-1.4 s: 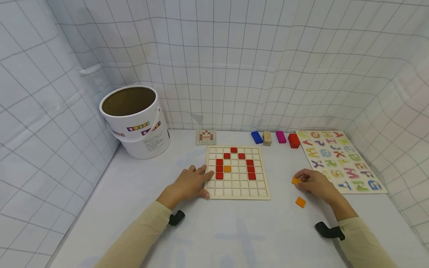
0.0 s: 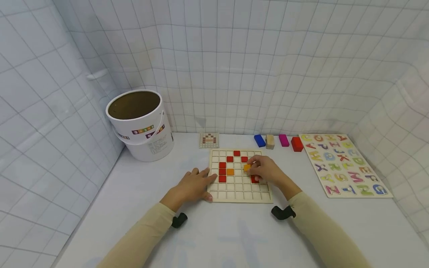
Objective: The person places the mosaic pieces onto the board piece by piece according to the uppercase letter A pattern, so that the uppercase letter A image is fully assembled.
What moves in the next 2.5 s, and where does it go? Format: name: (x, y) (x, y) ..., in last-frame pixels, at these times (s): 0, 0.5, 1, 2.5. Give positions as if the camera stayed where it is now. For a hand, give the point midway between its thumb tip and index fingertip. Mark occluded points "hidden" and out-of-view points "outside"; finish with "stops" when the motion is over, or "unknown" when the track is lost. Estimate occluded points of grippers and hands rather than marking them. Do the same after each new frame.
orange square mosaic tile: (247, 167) (237, 171) stops
orange square mosaic tile: (304, 206) (304, 206) (304, 206) (266, 166)
right hand: (240, 167) (232, 172) (282, 194) (259, 167)

